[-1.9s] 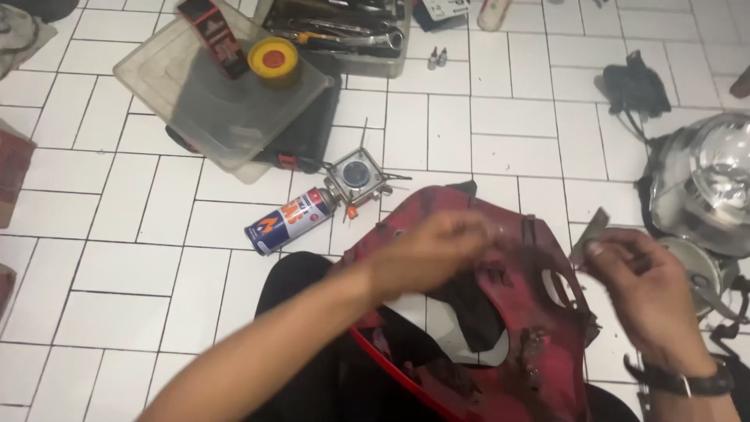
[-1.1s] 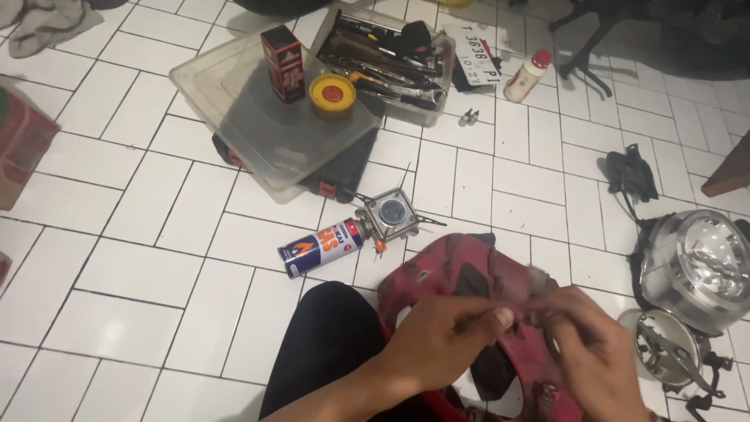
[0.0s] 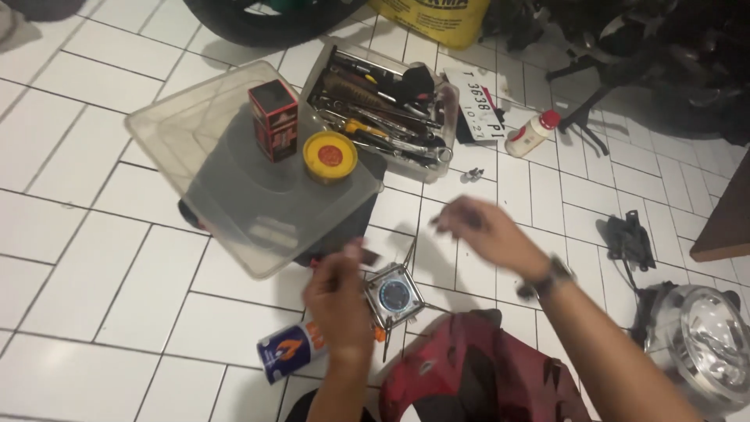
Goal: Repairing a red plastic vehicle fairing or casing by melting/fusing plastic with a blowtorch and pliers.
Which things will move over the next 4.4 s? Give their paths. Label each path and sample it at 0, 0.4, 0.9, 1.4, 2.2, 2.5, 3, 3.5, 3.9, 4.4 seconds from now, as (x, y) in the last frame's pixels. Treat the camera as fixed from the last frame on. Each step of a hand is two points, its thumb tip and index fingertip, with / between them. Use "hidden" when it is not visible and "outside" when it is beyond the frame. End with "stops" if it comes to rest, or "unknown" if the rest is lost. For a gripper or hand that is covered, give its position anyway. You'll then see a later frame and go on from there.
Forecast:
flat metal cutter blade: (361, 254) (322, 244) (323, 240) (319, 243) (329, 244) (404, 202) (384, 198) (343, 199) (316, 199) (317, 193)
clear plastic toolbox with tools: (380, 109) (380, 109) (385, 111) (418, 144) (457, 174) stops
wooden wire brush: (357, 94) (357, 94) (357, 94) (357, 94) (357, 94) (357, 94) (357, 94) (357, 94) (441, 160) (463, 153)
left hand: (369, 255)/(374, 268) (312, 242)/(327, 239) (307, 238)/(324, 240) (314, 240)/(320, 244) (313, 242)/(319, 251) (399, 200)/(401, 209) (375, 196)/(383, 208) (336, 202)/(338, 207) (311, 201)/(312, 207) (314, 194)/(316, 195)
right hand: (447, 224)/(440, 221) (428, 180)/(428, 160) (428, 177)/(434, 180) (456, 219)/(461, 221) (501, 236)/(507, 237) (434, 204)/(445, 202) (445, 202)/(455, 196) (458, 182)/(470, 179) (454, 182)/(475, 176) (500, 169)/(496, 165)

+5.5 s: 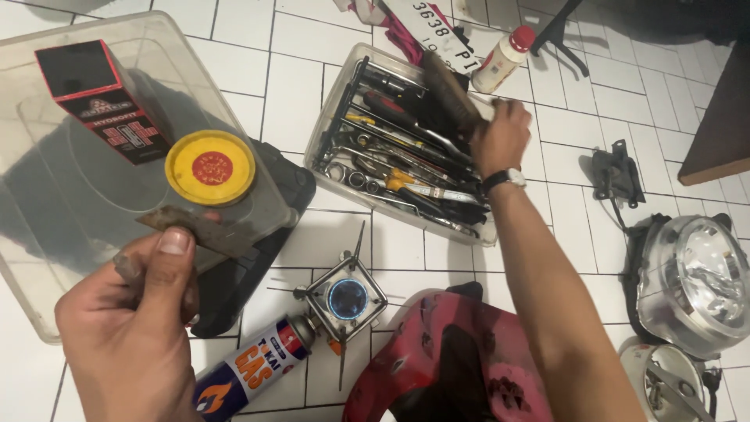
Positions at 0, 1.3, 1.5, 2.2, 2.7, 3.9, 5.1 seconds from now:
flat metal cutter blade: (196, 230) (199, 235) (198, 230) (200, 226) (203, 233) (221, 235) (212, 262)
thin silvery strip: (125, 267) (130, 270) (129, 265) (133, 264) (139, 268) (164, 276) hidden
wooden wire brush: (454, 94) (438, 116) stops
yellow-handled pliers: hidden hidden hidden hidden hidden (418, 116) (427, 99)
left hand: (182, 240)/(196, 243) (187, 240)/(203, 244) (186, 235)/(204, 240) (188, 233)/(206, 239) (190, 238)/(212, 240) (214, 238)/(234, 229) (209, 261)/(227, 261)
right hand: (482, 122)/(483, 108) (437, 151)/(423, 141) (425, 151)/(411, 145) (418, 147)/(408, 140) (417, 154)/(408, 143) (459, 112)/(464, 80) (459, 53)/(455, 57)

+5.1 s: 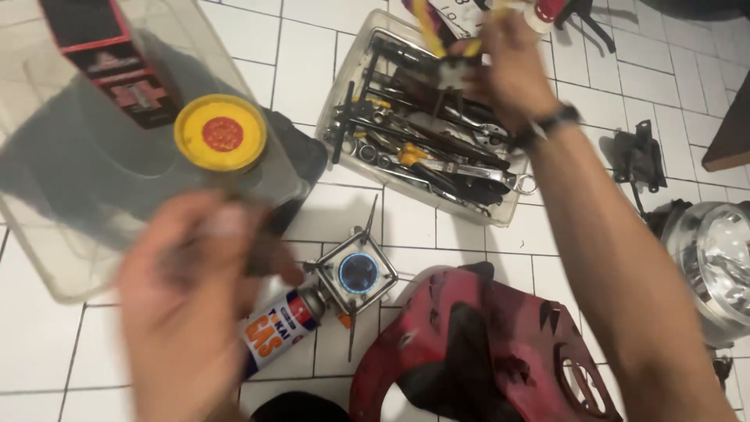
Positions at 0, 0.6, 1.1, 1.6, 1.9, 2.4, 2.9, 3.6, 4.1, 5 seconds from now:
flat metal cutter blade: (240, 217) outside hidden outside outside outside outside outside outside outside
yellow-handled pliers: (451, 68) outside hidden outside outside outside outside outside outside hidden
left hand: (238, 215)/(254, 217) outside unknown
right hand: (487, 17)/(483, 23) outside outside outside outside outside outside outside outside outside

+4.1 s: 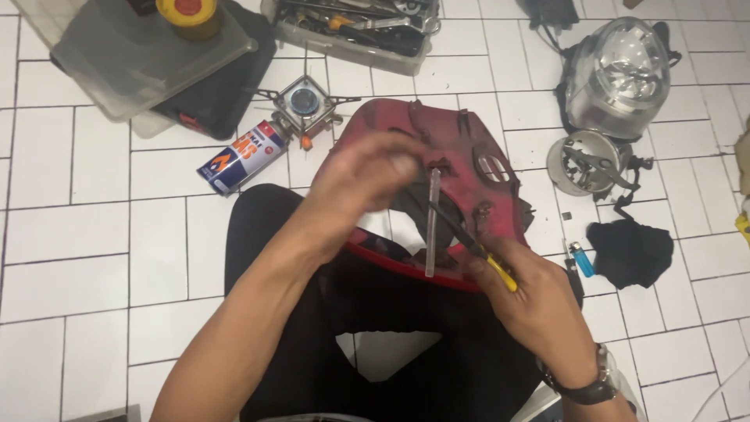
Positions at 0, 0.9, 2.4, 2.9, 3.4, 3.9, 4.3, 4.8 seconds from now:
flat metal cutter blade: (451, 148) (422, 120) (543, 221) (529, 214) (526, 206) (518, 202) stops
thin silvery strip: (432, 223) (444, 176) (519, 186) (509, 201) hidden hidden hidden hidden
yellow-handled pliers: (476, 246) hidden (548, 287) stops
left hand: (386, 154)/(395, 147) (463, 131)/(465, 132) (519, 188)/(515, 187) (507, 194)/(504, 196) (511, 202)/(509, 199) (505, 199)/(502, 199) (501, 196)/(501, 198) (504, 197)/(500, 192)
right hand: (474, 265)/(479, 246) (591, 265)/(591, 271) (551, 218)/(547, 221) (534, 216)/(531, 211) (526, 208)/(530, 204) (522, 204)/(517, 208) (519, 201)/(515, 203) (521, 209)/(522, 211)

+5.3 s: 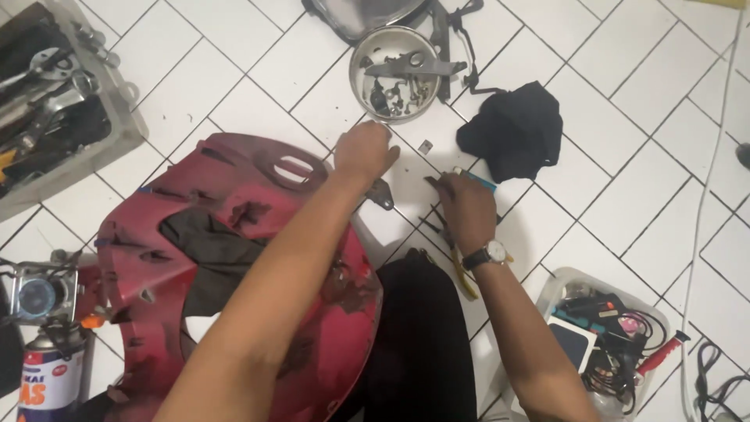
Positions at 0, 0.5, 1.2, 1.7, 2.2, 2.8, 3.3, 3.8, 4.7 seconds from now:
yellow-handled pliers: (454, 249) (457, 240) outside outside outside outside outside outside outside
left hand: (393, 153)/(389, 138) (363, 126)/(366, 119) outside outside outside outside outside outside outside
right hand: (440, 188)/(441, 183) (458, 259)/(479, 247) outside outside outside outside outside outside outside

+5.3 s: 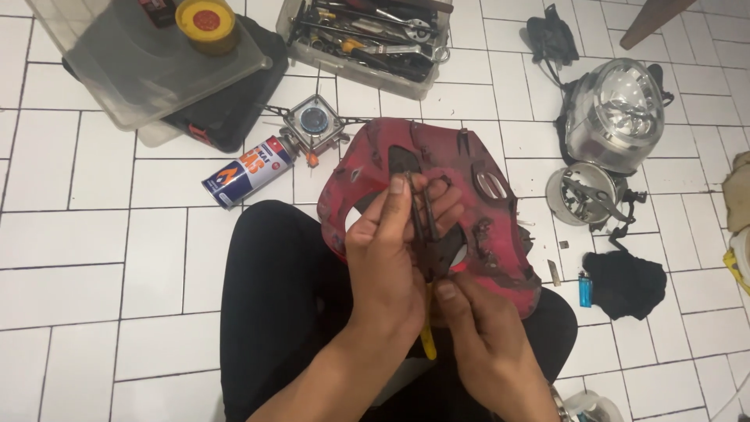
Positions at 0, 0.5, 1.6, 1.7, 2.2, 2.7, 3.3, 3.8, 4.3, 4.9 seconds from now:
yellow-handled pliers: (434, 256) (440, 250) (369, 146) (369, 146) (359, 147) (357, 150) stops
left hand: (395, 181)/(425, 185) (407, 178)/(438, 179) (274, 157)/(276, 152) (283, 153)/(287, 150) (306, 149)/(306, 149) (294, 134)/(294, 132) (294, 137)/(293, 133) (294, 137)/(293, 135) (294, 136)/(294, 137) (295, 141)/(299, 146)
right hand: (446, 290)/(431, 300) (455, 278)/(442, 287) (372, 149)/(383, 162) (370, 148)/(380, 172) (364, 149)/(371, 173) (363, 155)/(371, 180) (360, 156)/(368, 180) stops

